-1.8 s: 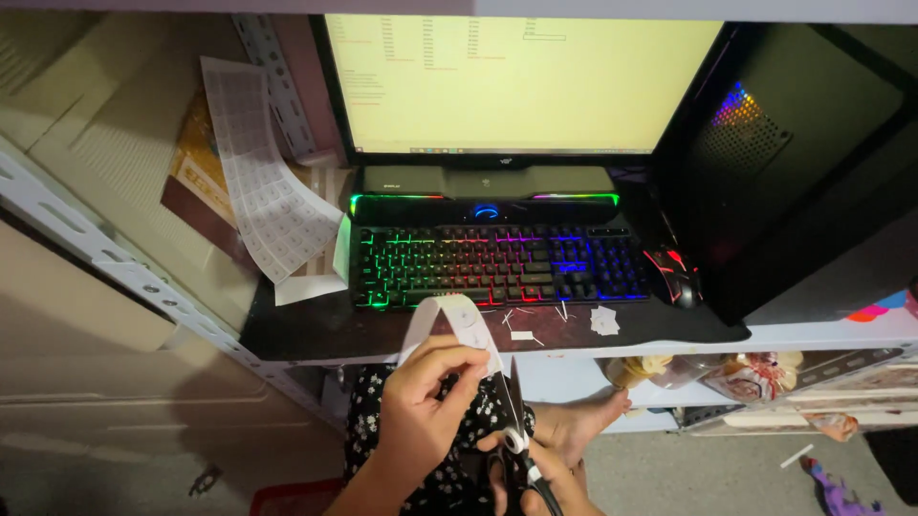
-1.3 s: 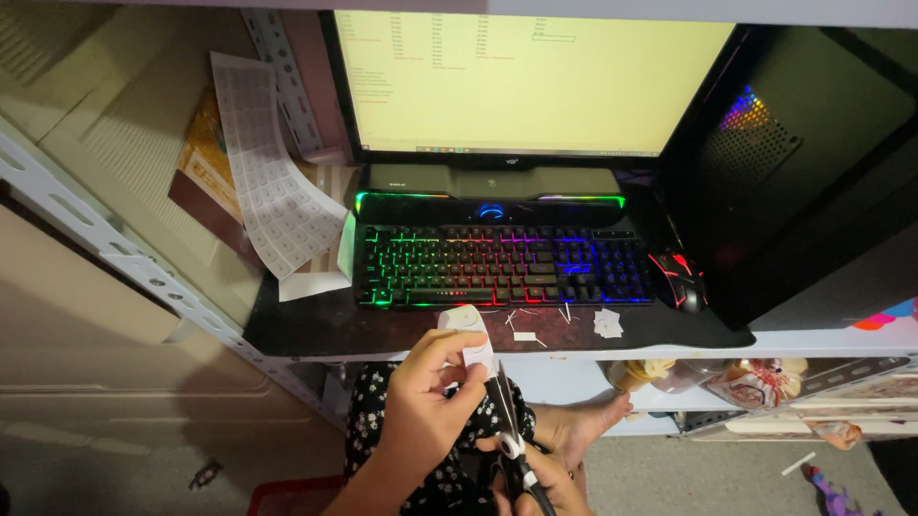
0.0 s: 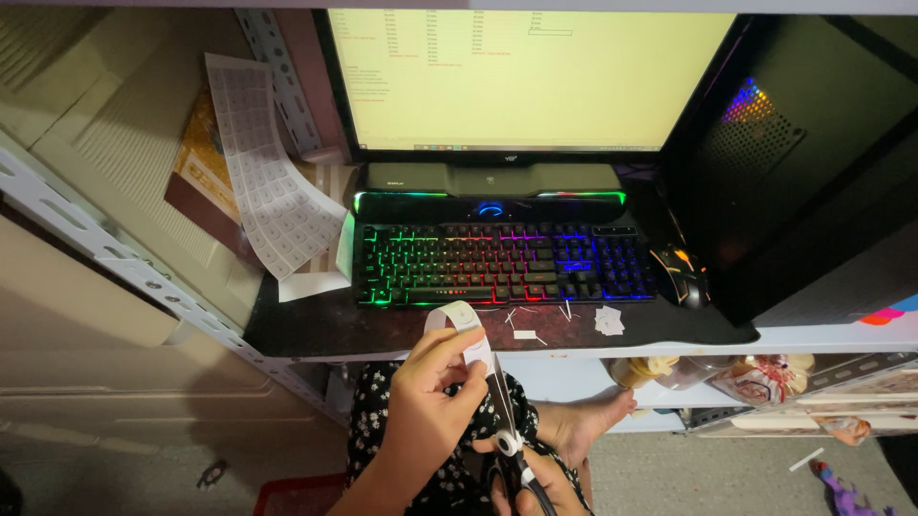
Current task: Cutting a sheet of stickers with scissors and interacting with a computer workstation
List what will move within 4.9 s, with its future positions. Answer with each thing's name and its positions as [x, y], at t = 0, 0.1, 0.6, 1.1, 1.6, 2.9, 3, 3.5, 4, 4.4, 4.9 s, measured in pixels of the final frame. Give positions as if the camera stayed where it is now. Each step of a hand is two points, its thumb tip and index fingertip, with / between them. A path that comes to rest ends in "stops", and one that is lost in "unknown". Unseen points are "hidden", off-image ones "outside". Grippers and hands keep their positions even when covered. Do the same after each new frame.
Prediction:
long white sticker strip: [459, 314] [459, 314] [461, 312] [461, 312] [460, 310] [471, 316] [471, 316] [475, 315] [477, 317] stops
left hand: [477, 365]/[484, 333] [478, 365]/[484, 333] [479, 364]/[485, 333] [479, 363]/[485, 332] [479, 363]/[486, 332] [487, 374]/[488, 328] [488, 374]/[489, 328] [490, 376]/[493, 330] [493, 380]/[495, 335] stops
right hand: [523, 484]/[485, 438] [523, 485]/[484, 437] [524, 482]/[486, 440] [519, 482]/[480, 449] [520, 490]/[477, 459] [526, 485]/[479, 456] [524, 483]/[481, 454] [526, 486]/[485, 450] stops

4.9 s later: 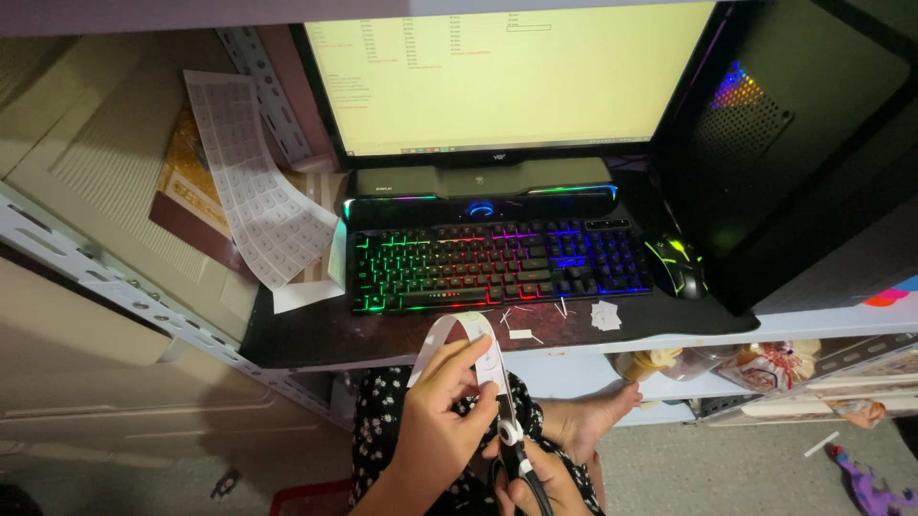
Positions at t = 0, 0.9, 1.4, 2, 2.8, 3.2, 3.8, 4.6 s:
black and white scissors: [511, 431] [509, 437] [525, 447] [522, 455] stops
long white sticker strip: [470, 321] [467, 325] [481, 346] [476, 377] stops
left hand: [487, 384]/[488, 339] [482, 370]/[483, 340] [469, 369]/[486, 349] [476, 389]/[501, 372] [479, 393]/[506, 367] [478, 391]/[505, 366] [478, 388]/[503, 365] [476, 397]/[500, 382]
right hand: [515, 475]/[484, 455] [519, 483]/[483, 449] [546, 495]/[505, 455] [537, 505]/[502, 470] [543, 501]/[505, 455] stops

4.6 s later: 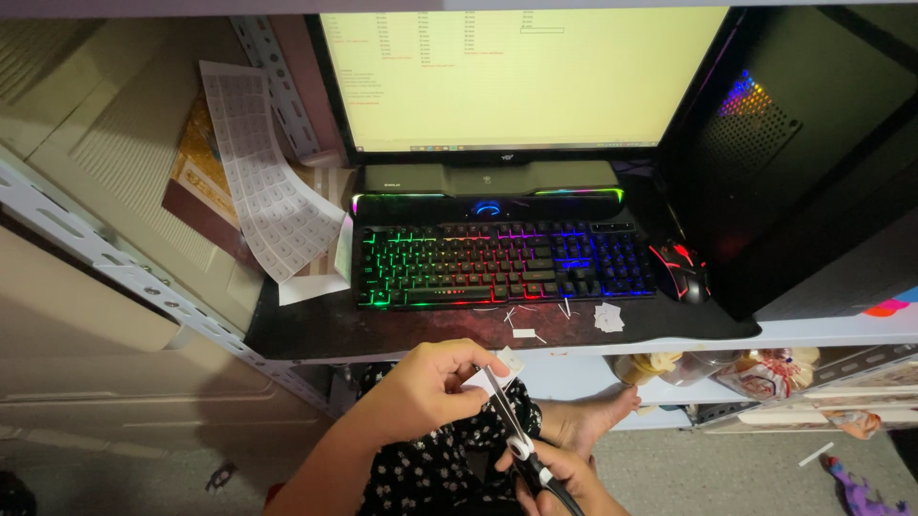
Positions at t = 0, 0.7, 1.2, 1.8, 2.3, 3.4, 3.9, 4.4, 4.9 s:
black and white scissors: [521, 447] [519, 447] [519, 446] [518, 446] [520, 446] [518, 450] [607, 384] [602, 362] [578, 369]
long white sticker strip: [480, 378] [477, 377] [479, 378] [478, 377] [477, 378] [480, 382] [492, 422] [451, 248] [378, 267]
left hand: [481, 393]/[505, 379] [481, 393]/[507, 377] [480, 392]/[506, 378] [478, 393]/[508, 375] [478, 394]/[505, 377] [476, 396]/[504, 375] [492, 433]/[522, 420] [376, 287]/[385, 266] [306, 318]/[298, 288]
right hand: [545, 496]/[511, 446] [531, 500]/[512, 448] [533, 498]/[515, 446] [540, 498]/[512, 444] [534, 498]/[510, 448] [519, 507]/[496, 466] [561, 423]/[579, 377] [561, 400]/[573, 361] [541, 413]/[553, 374]

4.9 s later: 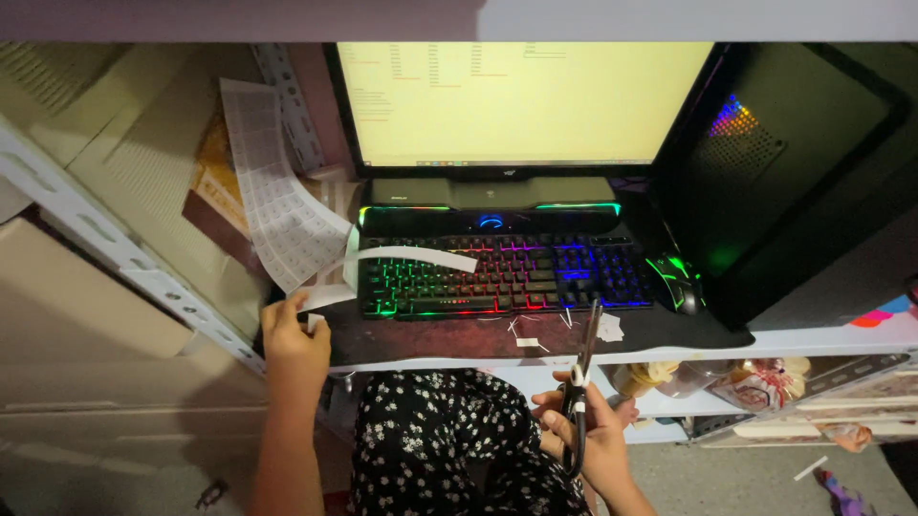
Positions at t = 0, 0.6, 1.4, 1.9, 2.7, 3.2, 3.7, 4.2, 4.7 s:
black and white scissors: [579, 376] [552, 364] [584, 377] [538, 416] [529, 451] [527, 447] stops
small white sticker piece: hidden [493, 406] [520, 408] [494, 378] [494, 374] [492, 371] stops
left hand: [313, 325]/[307, 295] [495, 411]/[478, 414] [522, 413]/[515, 413] [494, 387]/[485, 392] [496, 383]/[488, 396] [494, 380]/[486, 390] stops
right hand: [544, 419]/[555, 381] [517, 411]/[526, 372] [530, 411]/[549, 373] [534, 476]/[503, 425] [545, 497]/[507, 450] [542, 497]/[504, 449] [539, 485]/[505, 449] [544, 493]/[502, 448] [542, 497]/[501, 449]

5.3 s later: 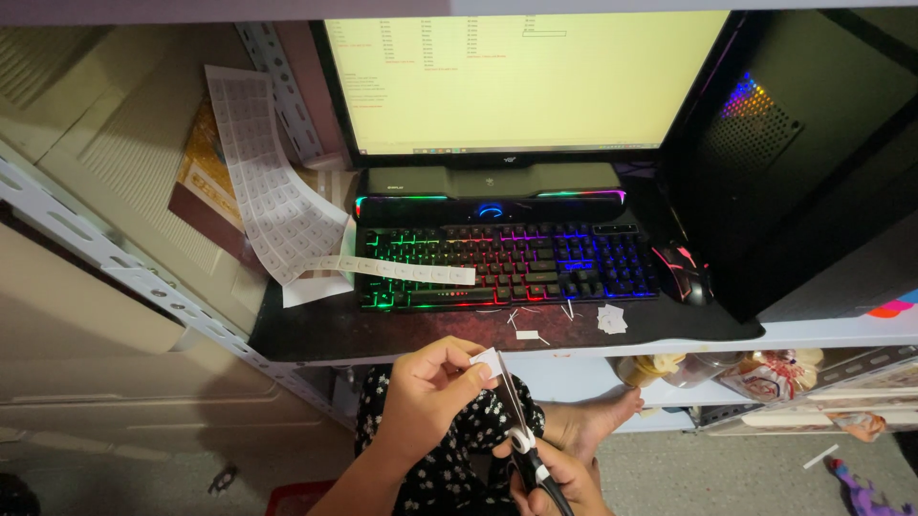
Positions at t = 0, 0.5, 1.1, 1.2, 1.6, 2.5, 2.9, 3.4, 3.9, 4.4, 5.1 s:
black and white scissors: [522, 439] [520, 439] [522, 437] [522, 437] [571, 427] [579, 427] [431, 454] hidden hidden hidden hidden
small white sticker piece: [486, 363] [487, 363] [491, 368] [491, 368] [531, 336] hidden hidden hidden hidden hidden hidden
left hand: [490, 369]/[475, 384] [489, 370]/[479, 385] [497, 376]/[483, 387] [495, 375]/[485, 386] [529, 341]/[523, 343] [537, 332]/[562, 311] [389, 301]/[394, 283] [393, 293]/[378, 257] [366, 285]/[373, 249] stops
right hand: [535, 491]/[500, 445] [533, 492]/[499, 452] [534, 491]/[502, 446] [532, 489]/[509, 434] [574, 478]/[541, 433] [573, 463]/[568, 432] [464, 462]/[444, 448] [618, 365]/[540, 346] [663, 277]/[672, 247] [672, 281]/[683, 253] [665, 284]/[675, 255]

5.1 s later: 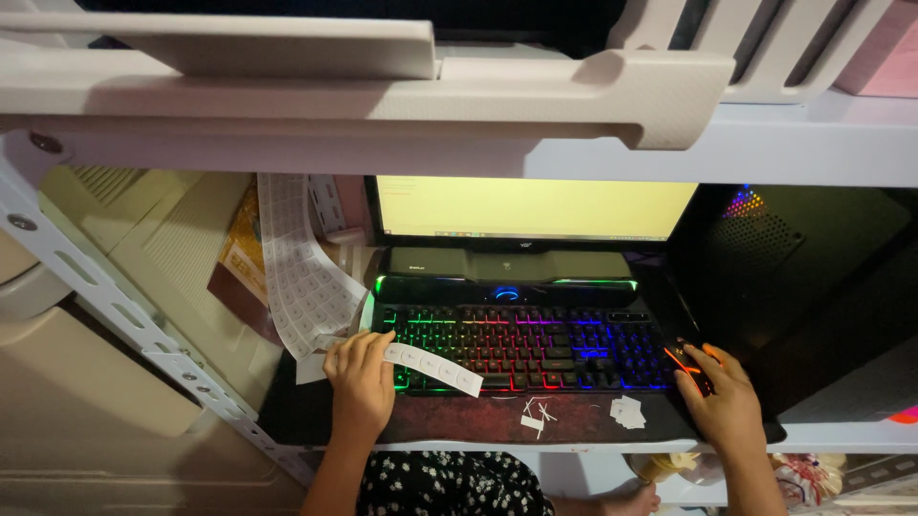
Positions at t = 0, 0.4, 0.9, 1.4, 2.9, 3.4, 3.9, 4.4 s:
long white sticker strip: [403, 354] [402, 354] [398, 351] [396, 350] [393, 348] [360, 309] [298, 292] [333, 299]
left hand: [384, 360]/[392, 335] [384, 359]/[392, 334] [379, 359]/[385, 331] [375, 360]/[380, 332] [371, 359]/[373, 331] [335, 339]/[328, 318] [320, 337]/[284, 320] [331, 337]/[302, 321]

